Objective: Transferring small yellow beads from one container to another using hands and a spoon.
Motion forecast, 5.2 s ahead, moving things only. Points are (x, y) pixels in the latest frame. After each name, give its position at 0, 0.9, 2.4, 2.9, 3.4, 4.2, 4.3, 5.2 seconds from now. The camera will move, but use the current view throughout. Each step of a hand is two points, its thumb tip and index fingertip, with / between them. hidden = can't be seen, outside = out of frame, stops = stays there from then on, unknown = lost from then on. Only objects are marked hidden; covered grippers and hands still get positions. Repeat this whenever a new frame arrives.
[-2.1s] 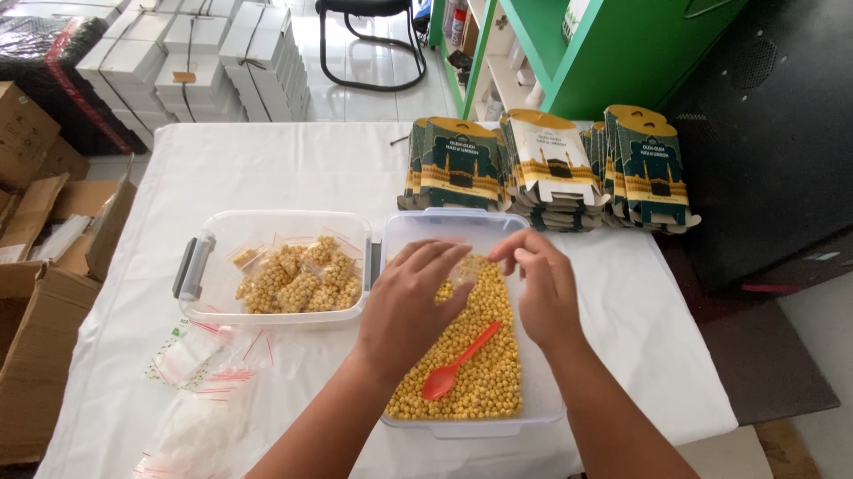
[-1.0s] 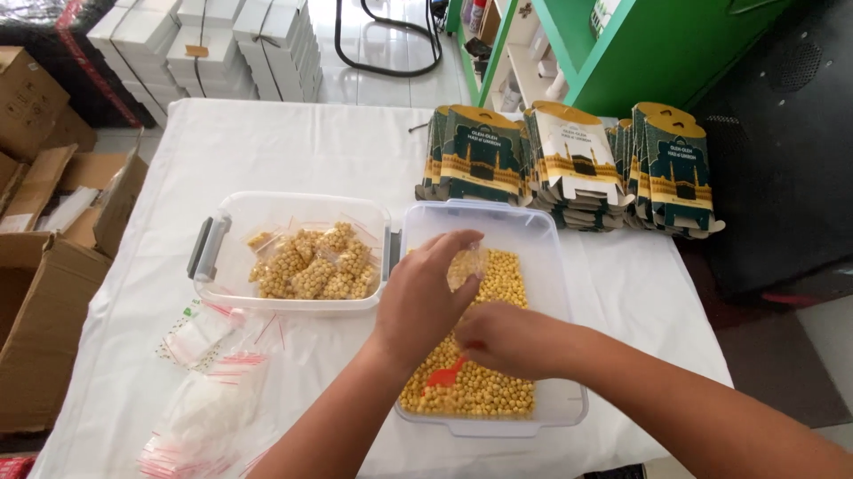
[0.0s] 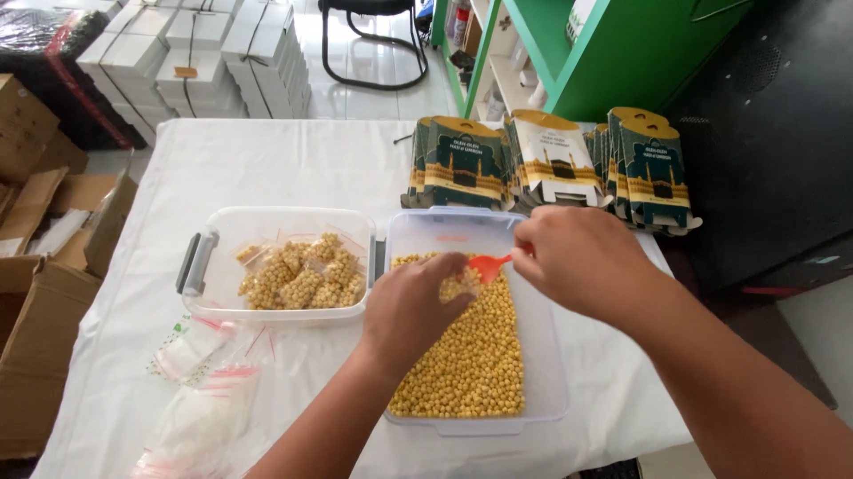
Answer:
red plastic spoon: (496, 263) (462, 364) (461, 346) (470, 360) (528, 262) (453, 341) (441, 343) (528, 268)
left hand: (467, 299)/(466, 267) (460, 280)/(458, 251) (469, 288)/(458, 261) (469, 294)/(460, 264) (468, 295)/(462, 275) (461, 279)/(454, 255) (464, 277)/(453, 253) (465, 294)/(459, 269)
right hand: (517, 247)/(537, 270) (477, 343)/(483, 346) (487, 327)/(493, 328) (485, 339)/(487, 347) (546, 250)/(559, 270) (483, 323)/(485, 330) (470, 328)/(471, 334) (549, 253)/(546, 263)

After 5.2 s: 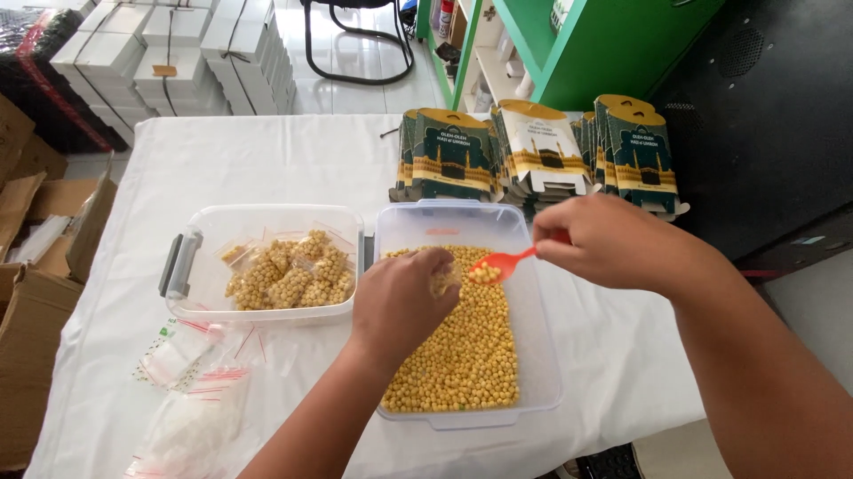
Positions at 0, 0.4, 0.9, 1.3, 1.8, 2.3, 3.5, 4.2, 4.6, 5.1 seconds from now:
red plastic spoon: (516, 258) (488, 245) (436, 345) (443, 351) stops
small clear zip bag: (445, 278) (441, 274) (441, 261) (449, 259) (452, 265) (458, 265) (441, 263) hidden hidden hidden
left hand: (454, 287)/(448, 262) (446, 288)/(442, 259) (455, 270)/(438, 249) (440, 253)/(442, 235) (444, 251)/(445, 243) (448, 259)/(450, 253) (437, 253)/(435, 255) (208, 445)/(211, 444) outside (222, 476)/(221, 473)
right hand: (537, 243)/(534, 253) (519, 229)/(545, 249) (436, 330)/(474, 311) (443, 276)/(448, 280) (466, 254)/(464, 258) (464, 256)/(466, 261) (459, 258)/(471, 264) (463, 278)/(473, 284) (464, 278)/(474, 285) (459, 286)/(472, 296)

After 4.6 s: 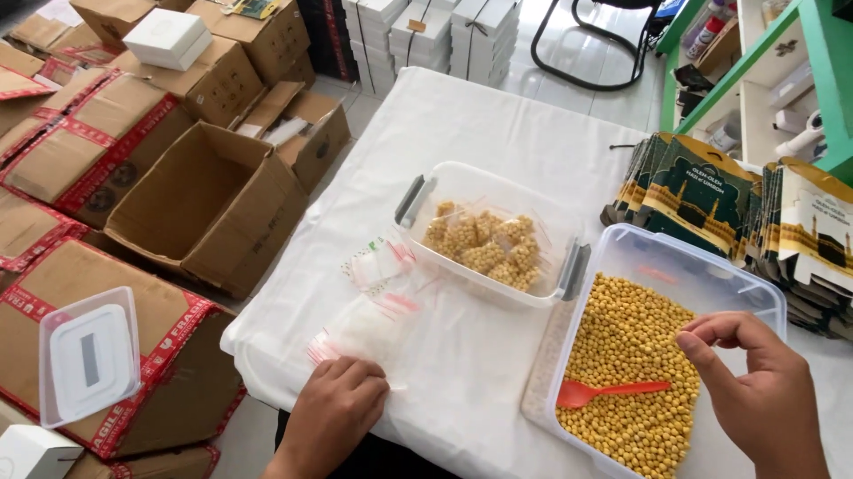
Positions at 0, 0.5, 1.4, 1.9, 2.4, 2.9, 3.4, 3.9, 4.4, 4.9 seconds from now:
small clear zip bag: hidden (369, 382) (721, 323) (709, 309) (692, 330) (705, 323) (698, 327) (711, 334) (707, 346) (693, 306)
left hand: (386, 389)/(382, 392) (378, 381)/(378, 378) (731, 321)/(750, 310) (722, 338)/(716, 329) (702, 329)/(698, 328) (718, 328)/(701, 328) (694, 330)/(673, 338) (692, 347)/(738, 333) (714, 362)/(740, 333) (705, 320)/(703, 287)
right hand: (683, 335)/(690, 348) (675, 340)/(684, 358) (707, 336)/(709, 354) (707, 325)/(704, 352) (682, 333)/(692, 359) (697, 328)/(675, 334) (709, 341)/(716, 352) (707, 332)/(713, 355) (712, 341)/(727, 357) (693, 374)/(668, 378)

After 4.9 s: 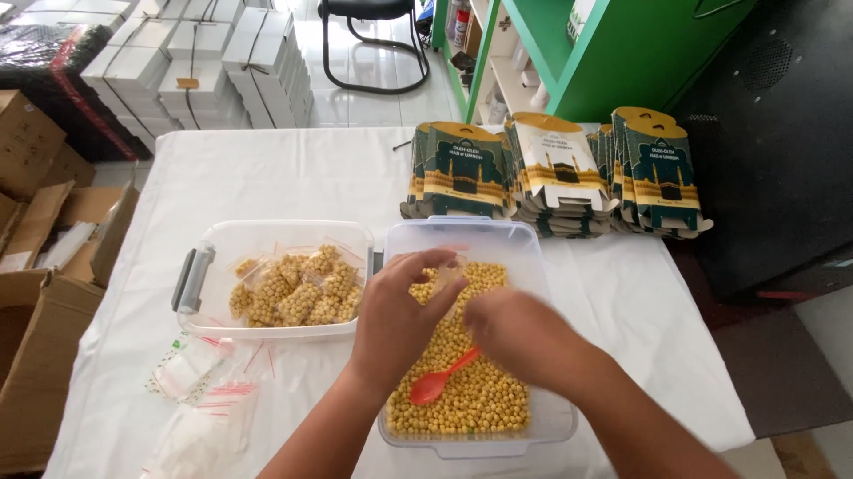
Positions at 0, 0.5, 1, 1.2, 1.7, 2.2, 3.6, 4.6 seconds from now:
red plastic spoon: (446, 375) (444, 324) (442, 385) (449, 358) (473, 382) (520, 287) (485, 359) (467, 339)
small clear zip bag: (449, 277) (445, 273) (445, 279) (445, 284) (447, 294) (463, 309) (456, 300) (445, 289)
left hand: (460, 285)/(451, 257) (461, 282)/(448, 255) (464, 287)/(451, 258) (470, 291)/(455, 257) (471, 296)/(458, 271) (478, 324)/(468, 291) (469, 314)/(460, 288) (467, 289)/(453, 273)
right hand: (484, 328)/(475, 338) (470, 356)/(475, 360) (464, 367)/(460, 371) (479, 342)/(462, 330) (492, 368)/(484, 369) (544, 275)/(543, 285) (504, 348)/(503, 353) (497, 325)/(496, 330)

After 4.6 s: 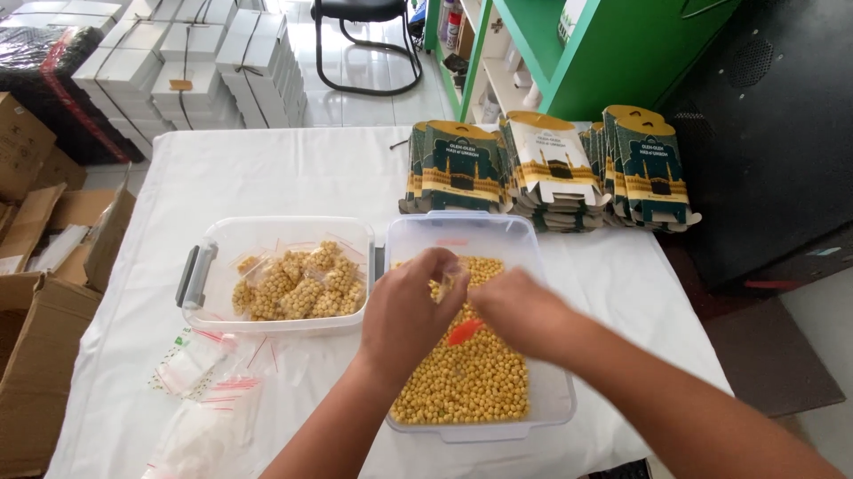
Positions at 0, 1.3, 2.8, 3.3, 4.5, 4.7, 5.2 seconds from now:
red plastic spoon: (468, 330) (510, 269) (513, 282) (501, 335) (471, 360) stops
small clear zip bag: (446, 281) (466, 300) (468, 304) (457, 293) (467, 280) (469, 286) (468, 290)
left hand: (468, 280)/(454, 265) (473, 316)/(467, 287) (474, 320)/(470, 288) (474, 302)/(459, 281) (458, 272)/(459, 273) (463, 274)/(459, 274) (464, 278)/(465, 283)
right hand: (497, 316)/(496, 322) (537, 252)/(536, 263) (537, 273)/(541, 286) (533, 326)/(530, 326) (483, 269)/(479, 272) (480, 271)/(480, 278) (473, 278)/(473, 287)

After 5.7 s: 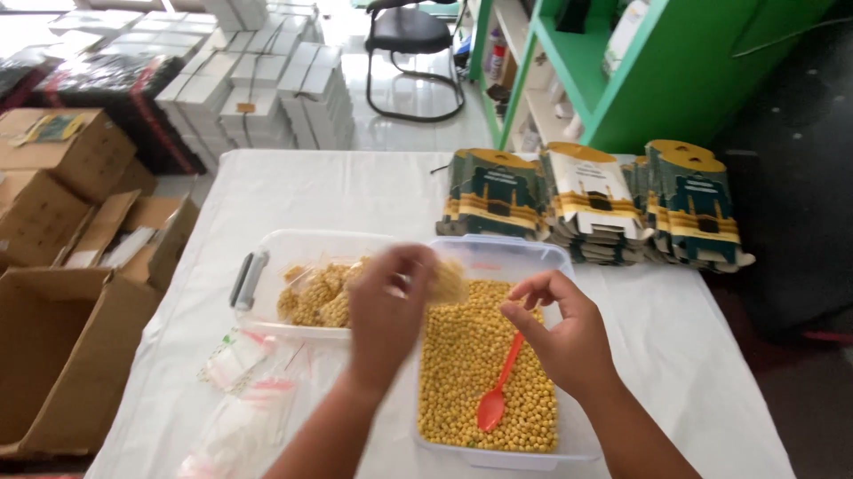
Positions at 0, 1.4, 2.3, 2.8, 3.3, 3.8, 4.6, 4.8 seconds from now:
small clear zip bag: hidden outside (505, 302) (506, 306) (515, 302) (509, 324) stops
left hand: (428, 261)/(430, 259) outside (495, 306)/(513, 281) (511, 318)/(500, 320) (506, 317)/(503, 317) (513, 329)/(511, 330) (509, 349)/(527, 310) (510, 347)/(526, 316)
right hand: (503, 307)/(518, 299) (490, 331)/(507, 341) (507, 315)/(510, 327) (506, 313)/(512, 330) (504, 322)/(521, 341) (501, 323)/(513, 336) (513, 325)/(517, 332) (508, 328)/(515, 338)

